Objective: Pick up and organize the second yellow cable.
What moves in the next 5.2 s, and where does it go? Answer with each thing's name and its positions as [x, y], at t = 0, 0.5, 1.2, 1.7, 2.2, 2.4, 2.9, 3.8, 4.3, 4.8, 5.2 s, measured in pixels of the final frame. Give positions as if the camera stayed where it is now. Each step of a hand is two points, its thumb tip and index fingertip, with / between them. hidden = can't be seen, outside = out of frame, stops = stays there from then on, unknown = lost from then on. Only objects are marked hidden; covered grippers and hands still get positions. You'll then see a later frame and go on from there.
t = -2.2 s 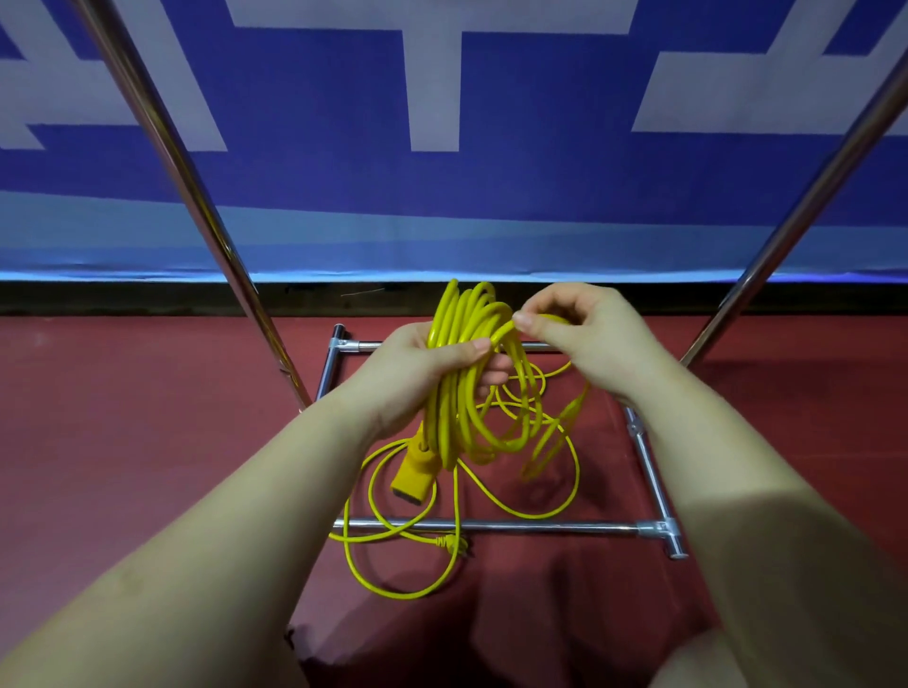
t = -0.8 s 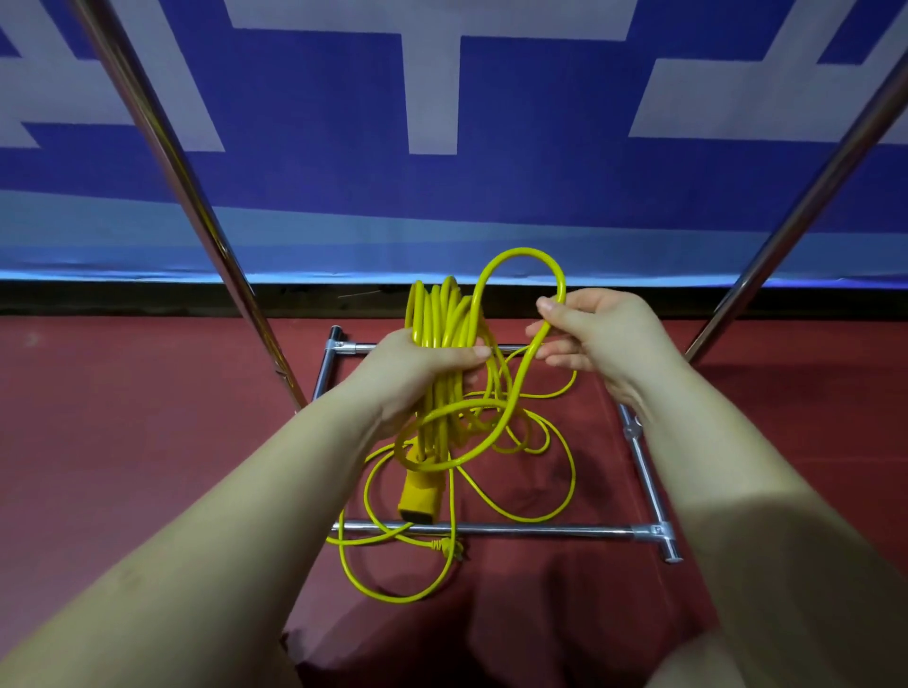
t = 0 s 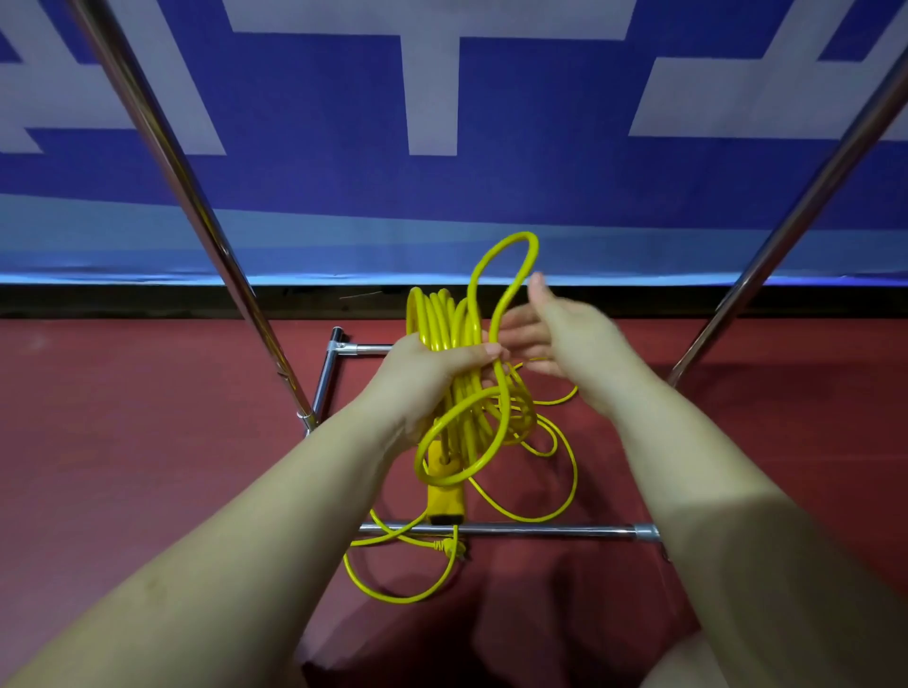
yellow extension cable: [463, 390] [415, 374] [406, 372] [391, 368] [381, 368] [369, 364] [396, 385] [430, 400] [474, 435] [461, 459] [464, 458]
left hand: [498, 352]/[499, 349] [420, 310]/[422, 313] [401, 300]/[408, 299] [387, 294]/[393, 296] [365, 297]/[370, 299] [361, 299]/[365, 300] [422, 334]/[423, 342] [470, 370]/[464, 376] [482, 460]/[480, 465] [456, 426]/[447, 433] [443, 428]/[446, 402]
right hand: [518, 282]/[497, 326] [512, 376]/[522, 375] [446, 379]/[446, 359] [460, 362]/[480, 390] [512, 342]/[500, 355] [505, 353]/[482, 346] [567, 282]/[587, 296] [500, 319]/[503, 318] [487, 333]/[497, 364] [471, 425]/[464, 401] [470, 428]/[472, 415]

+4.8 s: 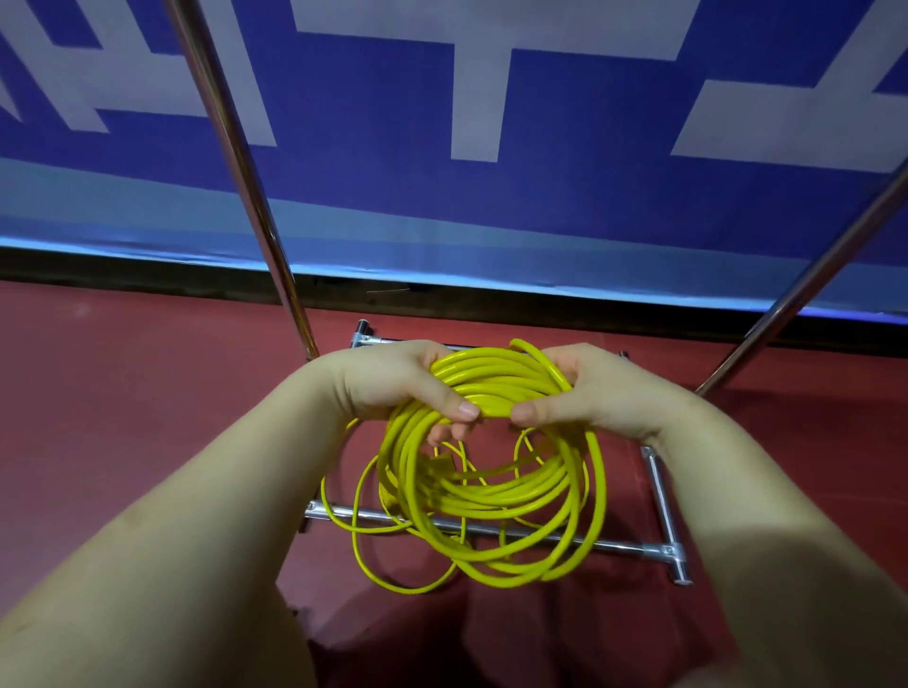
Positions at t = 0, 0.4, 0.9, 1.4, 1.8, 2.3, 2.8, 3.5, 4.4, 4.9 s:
yellow extension cable: [490, 454] [490, 454] [502, 404] [451, 384] [446, 367] [495, 384] [456, 376] [431, 380] [464, 382] [457, 375]
left hand: [490, 421]/[478, 428] [472, 423]/[477, 399] [507, 318]/[528, 373] [454, 309]/[473, 305] [488, 323]/[477, 331] [537, 405]/[526, 385] [475, 316]/[471, 306] [464, 316]/[445, 333] [497, 319]/[513, 332] [488, 317]/[505, 336]
right hand: [502, 423]/[494, 400] [499, 426]/[502, 414] [484, 364]/[501, 358] [526, 306]/[520, 338] [585, 310]/[551, 307] [585, 301]/[573, 315] [488, 369]/[498, 375] [555, 332]/[559, 335] [531, 328]/[523, 320] [484, 353]/[486, 358]

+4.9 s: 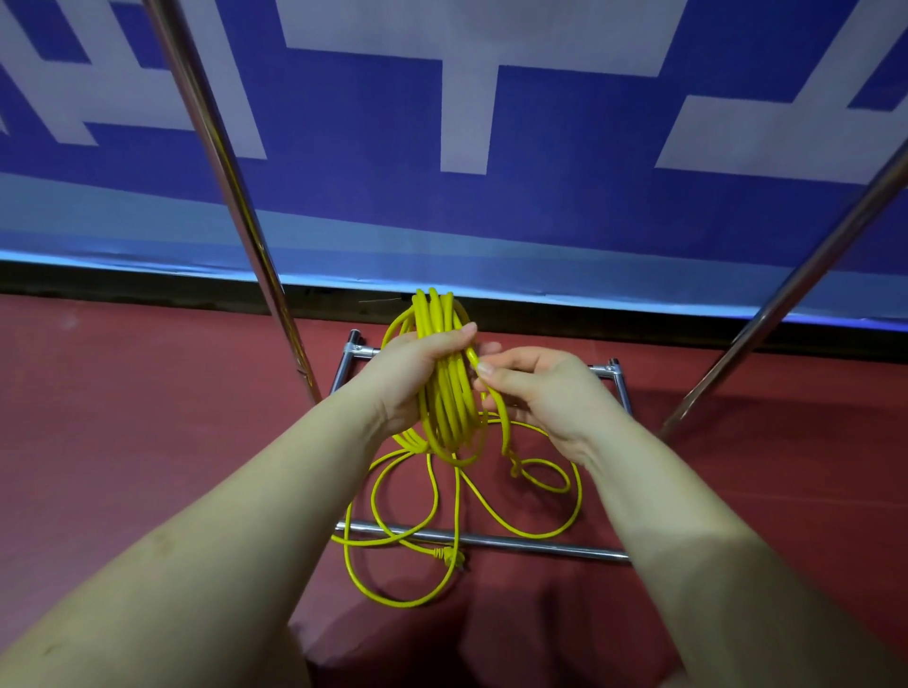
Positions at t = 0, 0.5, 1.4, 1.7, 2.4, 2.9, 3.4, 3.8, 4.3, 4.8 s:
yellow extension cable: [445, 389] [421, 371] [448, 387] [443, 386] [410, 374] [410, 368] [460, 397] [457, 381] [429, 374] [421, 371]
left hand: [476, 331]/[493, 349] [417, 284]/[417, 302] [489, 404]/[483, 390] [475, 342]/[473, 338] [422, 307]/[424, 300] [449, 336]/[445, 331] [508, 382]/[507, 376] [487, 344]/[475, 341] [450, 323]/[448, 321] [427, 301]/[430, 303]
right hand: [472, 366]/[474, 371] [535, 476]/[520, 481] [555, 308]/[545, 321] [476, 362]/[485, 376] [488, 437]/[487, 426] [523, 336]/[512, 327] [507, 325]/[501, 318] [512, 326]/[533, 370] [518, 387]/[501, 354] [521, 422]/[513, 434]

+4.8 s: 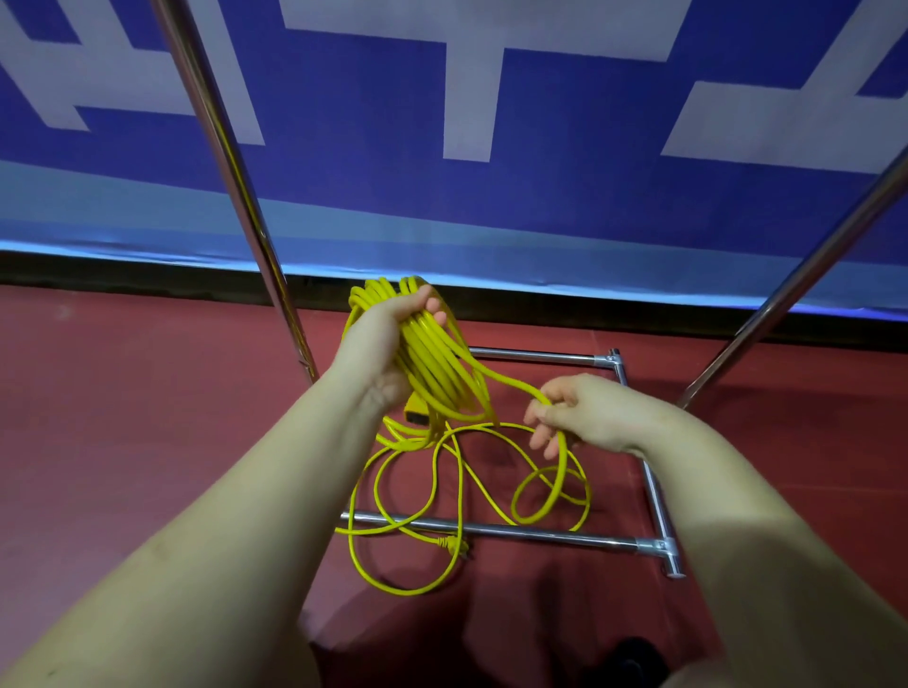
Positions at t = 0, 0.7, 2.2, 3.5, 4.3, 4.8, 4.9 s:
yellow extension cable: [431, 363] [444, 367] [426, 374] [459, 393] [425, 372] [412, 355] [413, 352]
left hand: [437, 292]/[440, 294] [488, 353]/[492, 347] [450, 317]/[445, 316] [512, 346]/[498, 365] [429, 306]/[441, 308] [436, 299]/[434, 304] [449, 319]/[448, 322]
right hand: [530, 414]/[523, 425] [568, 321]/[567, 320] [471, 357]/[483, 386] [505, 349]/[497, 346] [483, 468]/[477, 457] [540, 409]/[531, 420] [542, 370]/[532, 382]

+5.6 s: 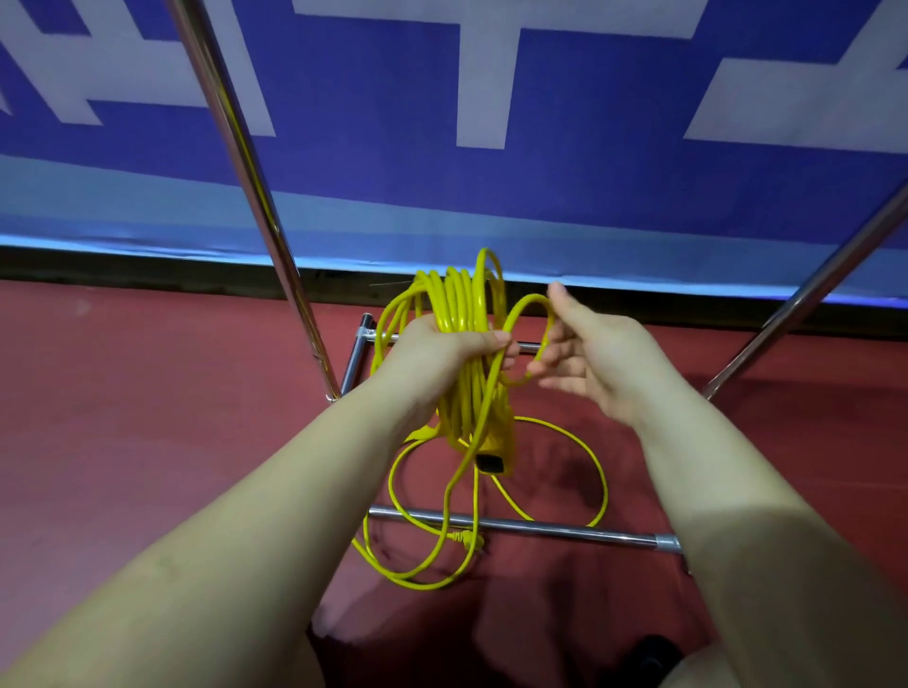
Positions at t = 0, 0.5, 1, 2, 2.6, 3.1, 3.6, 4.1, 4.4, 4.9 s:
yellow extension cable: [463, 372] [441, 358] [399, 356] [455, 388] [433, 384] [393, 341] [362, 289] [479, 371] [502, 384] [466, 385]
left hand: [507, 340]/[508, 339] [458, 296]/[462, 297] [421, 297]/[421, 306] [523, 380]/[501, 369] [474, 326]/[475, 331] [413, 283]/[412, 282] [407, 293]/[400, 273] [522, 389]/[521, 372] [547, 399]/[551, 386] [490, 337]/[497, 333]
right hand: [543, 284]/[538, 331] [464, 346]/[474, 360] [533, 367]/[527, 356] [531, 287]/[525, 298] [437, 387]/[488, 402] [484, 464]/[499, 470] [582, 315]/[578, 326] [552, 298]/[551, 315] [589, 302]/[583, 312] [479, 412]/[507, 406]

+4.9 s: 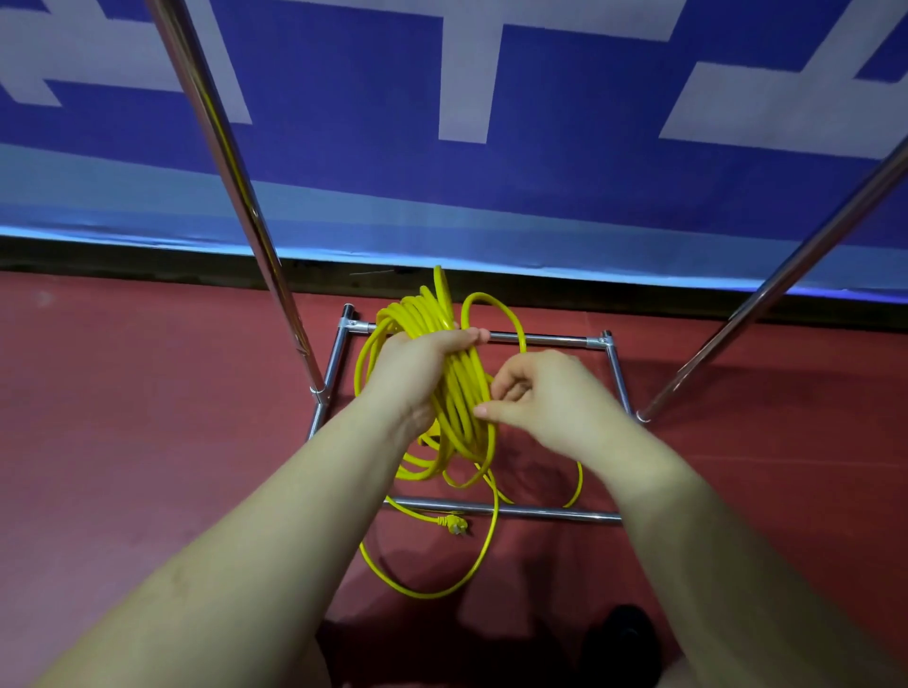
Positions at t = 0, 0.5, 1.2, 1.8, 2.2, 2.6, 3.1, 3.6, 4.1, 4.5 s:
yellow extension cable: [454, 386] [404, 369] [477, 392] [474, 404] [447, 386] [403, 346] [416, 318] [478, 385] [484, 386] [452, 398]
left hand: [475, 339]/[482, 337] [401, 302]/[409, 302] [512, 380]/[518, 376] [522, 389]/[523, 387] [478, 333]/[483, 337] [413, 288]/[411, 287] [475, 326]/[462, 322] [517, 379]/[524, 371] [520, 375]/[525, 367] [472, 342]/[479, 339]
right hand: [466, 412]/[493, 405] [505, 428]/[502, 430] [545, 304]/[543, 308] [508, 317]/[505, 303] [459, 394]/[490, 399] [491, 447]/[506, 468] [592, 314]/[582, 323] [565, 309]/[559, 319] [565, 302]/[549, 314] [475, 403]/[503, 404]

